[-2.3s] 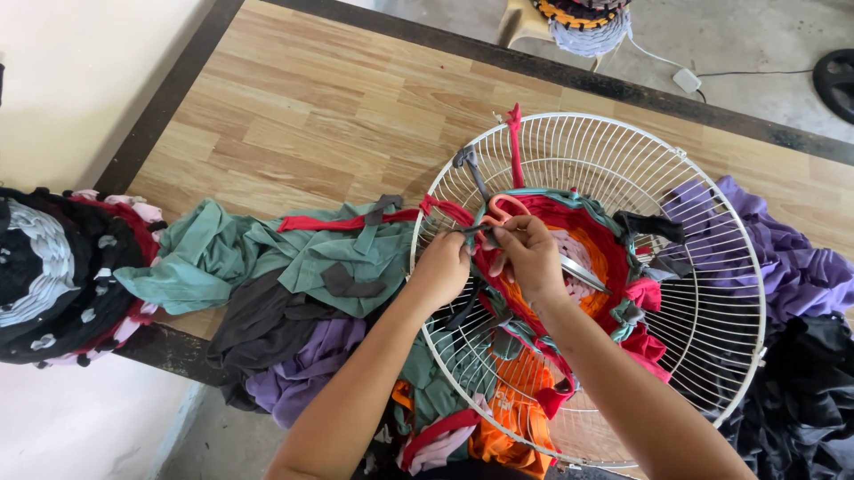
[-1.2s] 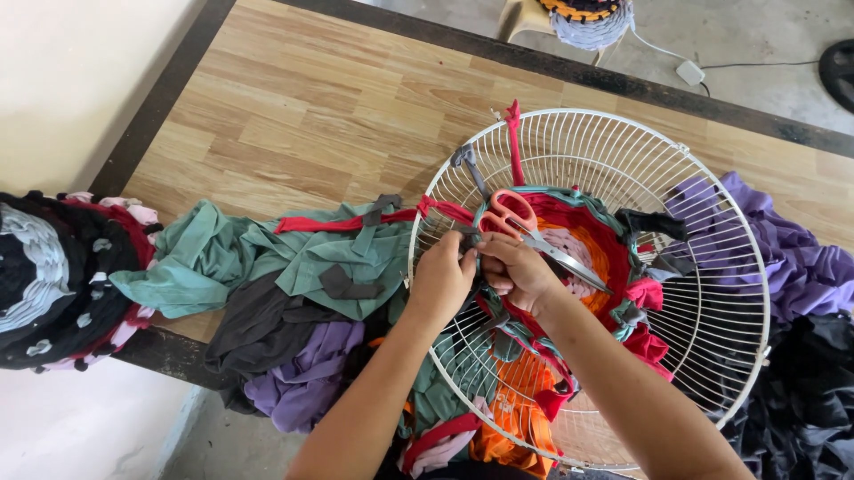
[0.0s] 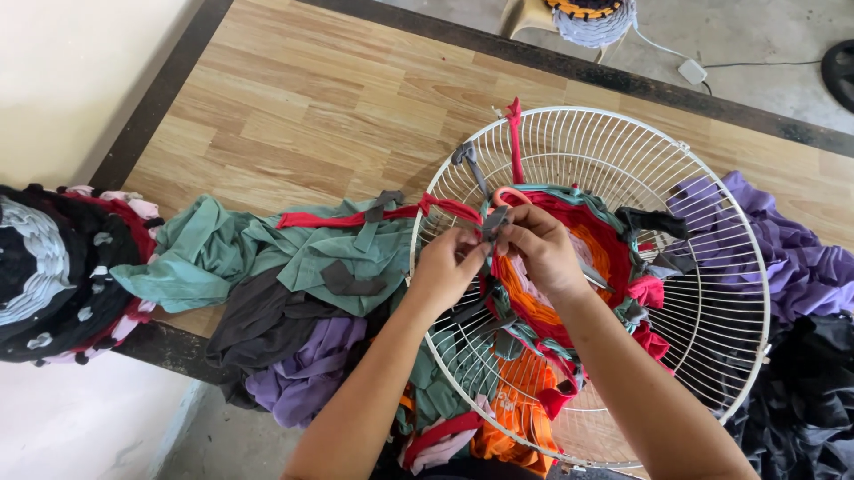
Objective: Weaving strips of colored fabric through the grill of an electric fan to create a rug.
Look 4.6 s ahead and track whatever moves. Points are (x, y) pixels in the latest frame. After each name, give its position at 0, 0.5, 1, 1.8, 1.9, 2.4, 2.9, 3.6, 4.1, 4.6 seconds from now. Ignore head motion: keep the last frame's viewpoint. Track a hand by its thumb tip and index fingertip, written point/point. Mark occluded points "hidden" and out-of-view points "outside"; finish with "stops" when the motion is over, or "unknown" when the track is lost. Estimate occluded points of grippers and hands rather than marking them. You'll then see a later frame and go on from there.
dark grey fabric strip: (491, 227) (487, 233) (481, 225) (482, 250) (480, 249) (480, 248) (459, 241) (461, 244) (462, 251) (469, 251)
left hand: (487, 249)/(474, 245) (477, 242)/(475, 241) (478, 242)/(475, 243) (474, 252)/(473, 238) (472, 250)/(469, 241) (467, 246)/(470, 240) (460, 243)/(456, 240) (454, 254)/(451, 248) (453, 258)/(448, 259) (454, 238)/(443, 248)
right hand: (510, 230)/(506, 221) (505, 240)/(502, 229) (488, 224)/(489, 222) (493, 255)/(485, 247) (489, 252)/(483, 243) (493, 257)/(494, 252) (468, 260)/(461, 240) (470, 264)/(463, 241) (467, 261)/(462, 247) (468, 269)/(464, 238)

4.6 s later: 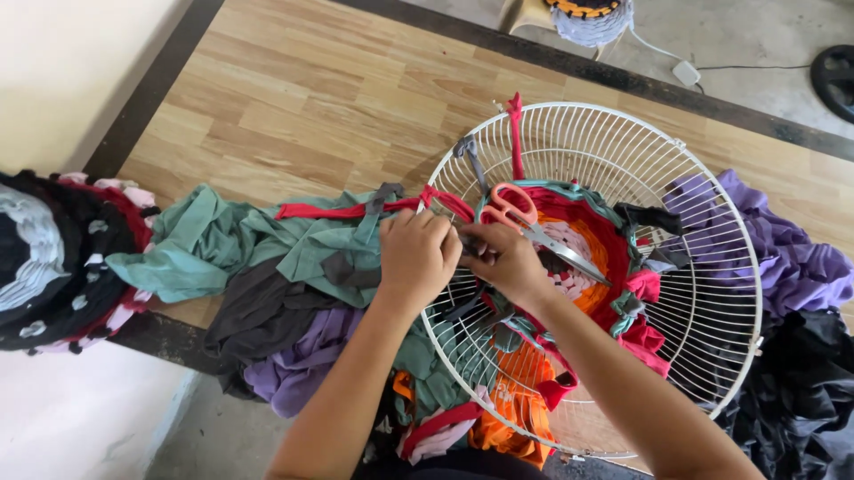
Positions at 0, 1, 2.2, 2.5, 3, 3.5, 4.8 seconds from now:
dark grey fabric strip: (468, 243) (468, 255) (481, 315) stops
red fabric strip: (450, 201) (450, 201) (427, 245) (427, 264) (428, 268) stops
left hand: (453, 230)/(442, 240) (460, 239)/(444, 260) (416, 246)/(421, 234) (418, 258)/(420, 250) (417, 260)/(417, 253) (419, 268)/(418, 262) (424, 283)/(419, 266)
right hand: (466, 262)/(462, 231) (465, 267)/(462, 254) (432, 250)/(428, 240) (434, 255)/(431, 255) (430, 259)/(431, 259) (433, 269)/(432, 268) (435, 280)/(425, 261)

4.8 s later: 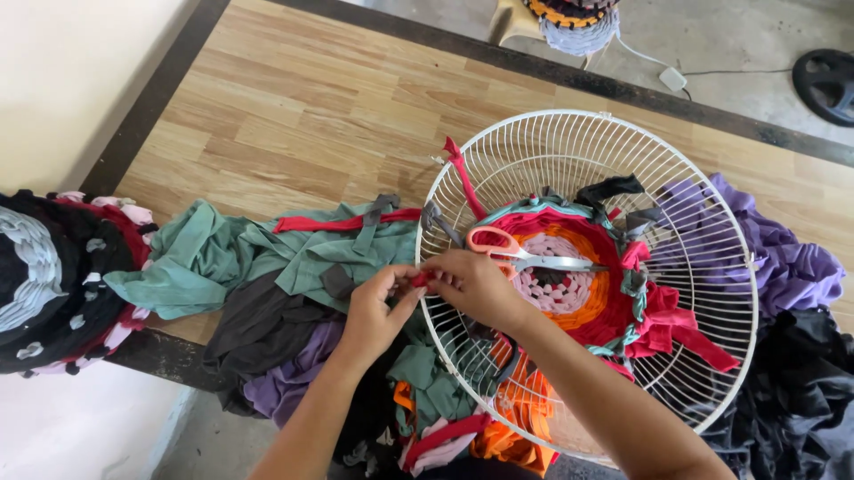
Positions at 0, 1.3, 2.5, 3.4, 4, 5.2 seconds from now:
orange-handled scissors: (524, 257) (524, 257) (524, 257) (524, 257) (535, 235) (537, 242)
red fabric strip: (422, 279) (425, 289) (428, 286) (469, 251) (444, 247) (456, 252)
left hand: (422, 291)/(418, 274) (416, 296)/(410, 290) (427, 298)/(419, 275) (466, 278)/(470, 267) (457, 283)/(457, 254) (468, 275)/(466, 272)
right hand: (434, 288)/(423, 269) (430, 289)/(430, 280) (449, 265)/(443, 258) (466, 266)/(458, 236) (539, 247)/(540, 211) (483, 273)/(482, 238)

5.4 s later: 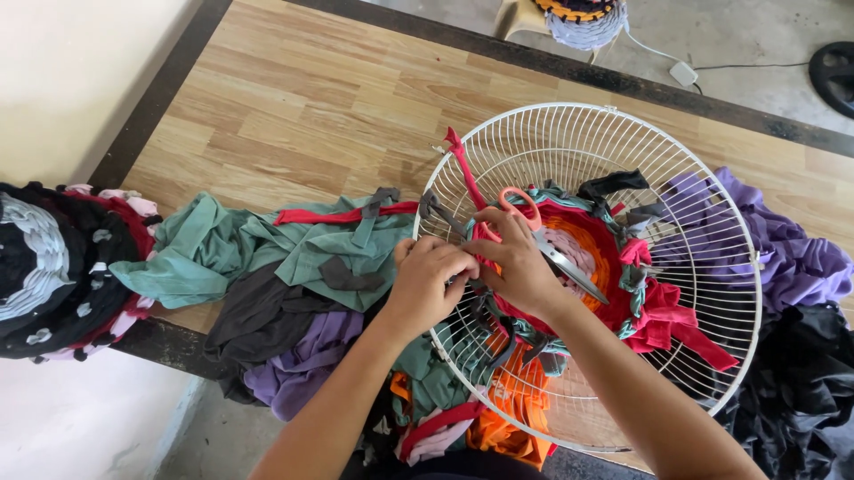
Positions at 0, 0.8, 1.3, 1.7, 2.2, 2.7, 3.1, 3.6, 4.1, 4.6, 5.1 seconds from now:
red fabric strip: (480, 256) (473, 249) (469, 245) (470, 242) (464, 244) (461, 252) (473, 255) (470, 254) (481, 252) (474, 266) (475, 248)
left hand: (464, 278)/(470, 273) (465, 268)/(458, 258) (464, 272)/(457, 253) (464, 259)/(458, 257) (464, 265)/(454, 257) (452, 259)/(446, 254) (475, 271)/(468, 251) (467, 256)/(463, 244) (480, 268)/(477, 241) (464, 258)/(469, 241) (471, 266)/(469, 248)
right hand: (480, 270)/(464, 246) (486, 265)/(488, 252) (478, 262)/(477, 250) (476, 255)/(471, 258) (482, 247)/(485, 258) (473, 260)/(475, 248) (485, 257)/(477, 243) (478, 298)/(481, 290) (489, 259)/(489, 250) (485, 309)/(473, 300) (483, 237)/(478, 228)

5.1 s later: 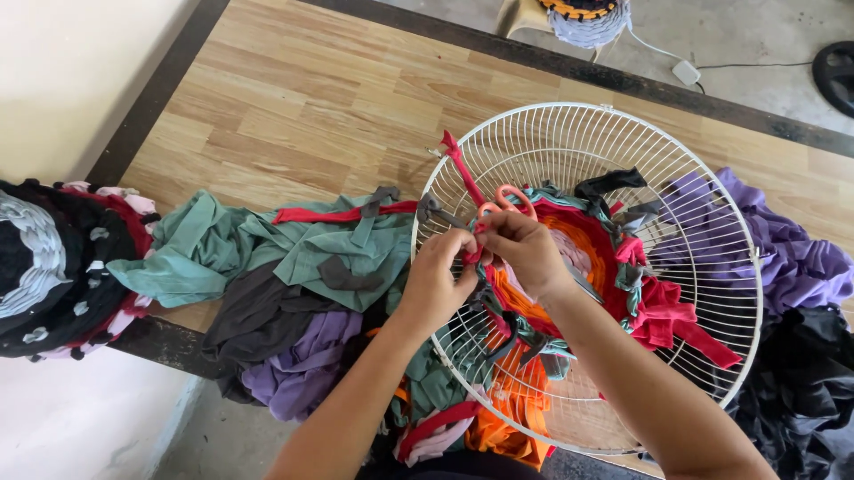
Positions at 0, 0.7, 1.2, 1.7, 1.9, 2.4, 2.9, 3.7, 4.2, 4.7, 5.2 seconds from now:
red fabric strip: (476, 248) (468, 246) (482, 250) (476, 272) (476, 273) (472, 261) (474, 254) (470, 256) (474, 256) (472, 251) (478, 257)
right hand: (485, 236)/(480, 227) (481, 259)/(477, 242) (498, 261)/(501, 253) (482, 313)/(482, 302) (482, 304)/(477, 294) (481, 274)/(474, 257) (481, 281)/(474, 266) (482, 265)/(478, 251) (483, 265)/(482, 251) (481, 263)/(481, 250) (488, 261)/(483, 249)

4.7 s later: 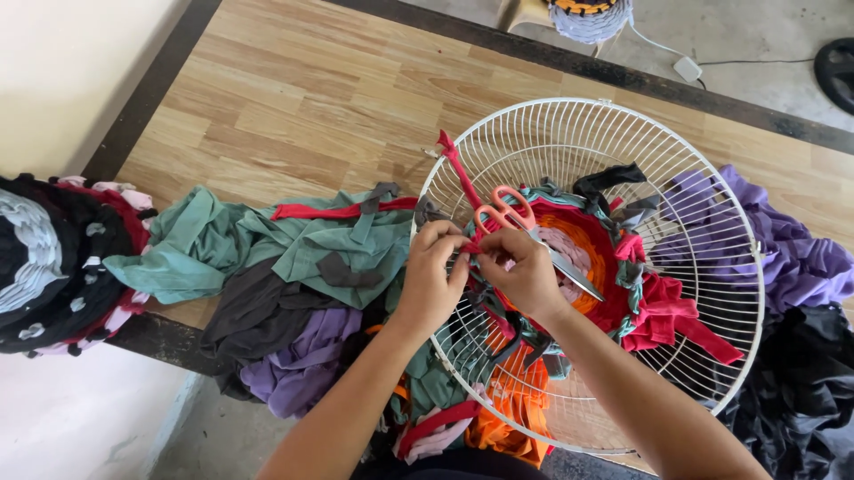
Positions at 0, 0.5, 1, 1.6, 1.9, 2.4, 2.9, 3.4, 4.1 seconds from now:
red fabric strip: (472, 248) (478, 254) (471, 268) (479, 275) (477, 285) (470, 277) (471, 274) (445, 283) (470, 297)
left hand: (466, 256)/(464, 243) (470, 254)/(475, 255) (480, 280)/(479, 250) (478, 283)/(476, 271) (472, 284)/(474, 274) (463, 278)/(475, 264) (470, 276)/(472, 265) (451, 279)/(450, 297) (473, 298)/(456, 300)
right hand: (481, 260)/(481, 247) (489, 258)/(484, 246) (479, 266)/(479, 260) (480, 262)/(482, 281) (474, 274)/(480, 291) (467, 299)/(484, 315) (468, 282)/(458, 257) (461, 293)/(451, 274) (477, 305)/(457, 276)

